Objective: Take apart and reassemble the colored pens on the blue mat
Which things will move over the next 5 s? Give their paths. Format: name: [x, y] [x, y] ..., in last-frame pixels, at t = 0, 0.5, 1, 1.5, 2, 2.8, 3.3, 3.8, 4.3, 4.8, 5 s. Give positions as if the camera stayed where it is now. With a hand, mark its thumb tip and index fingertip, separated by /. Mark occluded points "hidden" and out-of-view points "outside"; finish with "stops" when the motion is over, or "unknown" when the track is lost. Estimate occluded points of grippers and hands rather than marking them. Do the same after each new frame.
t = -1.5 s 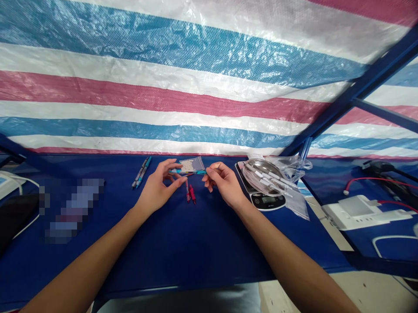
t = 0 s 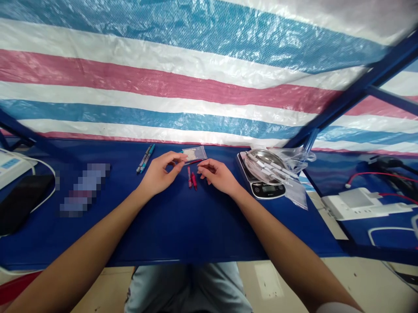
blue pen: hidden hidden hidden [196, 168] [195, 166] [192, 166] [177, 160] [182, 171] [187, 183] stops
red and teal pen: [170, 153] [170, 153] [170, 153] [170, 153] [170, 153] [170, 153] [170, 153] [170, 153] [170, 153] [172, 152] [189, 163]
teal pen top half: hidden hidden hidden hidden hidden hidden [207, 157] [207, 163] [197, 173] stops
left hand: [185, 164]/[188, 160] [197, 304]/[219, 296] unknown
right hand: [198, 170]/[198, 169] [198, 171]/[197, 172] [197, 170]/[196, 172] [203, 162]/[199, 172] [199, 170]/[202, 164] [203, 166]/[204, 164] [210, 157]/[210, 158] [210, 164]/[213, 164] [197, 177]/[198, 174] [201, 164]/[203, 160] [200, 162]/[200, 164]

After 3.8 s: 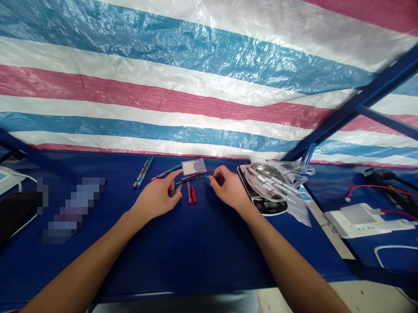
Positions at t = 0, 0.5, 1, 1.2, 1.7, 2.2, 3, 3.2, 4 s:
blue pen: [182, 187] [187, 200] stops
red and teal pen: [167, 172] [167, 172] [172, 169] [190, 183] [187, 178] [189, 178] [173, 170] [173, 176] [179, 199]
teal pen top half: [208, 177] [198, 189] stops
left hand: [181, 189]/[184, 171] [186, 189]/[188, 175] [169, 174]/[172, 168] [184, 187]/[190, 180] [181, 182]/[184, 178] [180, 181]/[183, 178] [173, 175]/[168, 175] [175, 182]/[168, 186] [171, 173]/[166, 178]
right hand: [210, 178]/[214, 179] [197, 192]/[198, 189] [202, 179]/[203, 174] [201, 178]/[200, 179] [204, 179]/[203, 175] [206, 180]/[208, 176] [211, 173]/[209, 172] [217, 168]/[215, 168] [203, 186]/[208, 190]

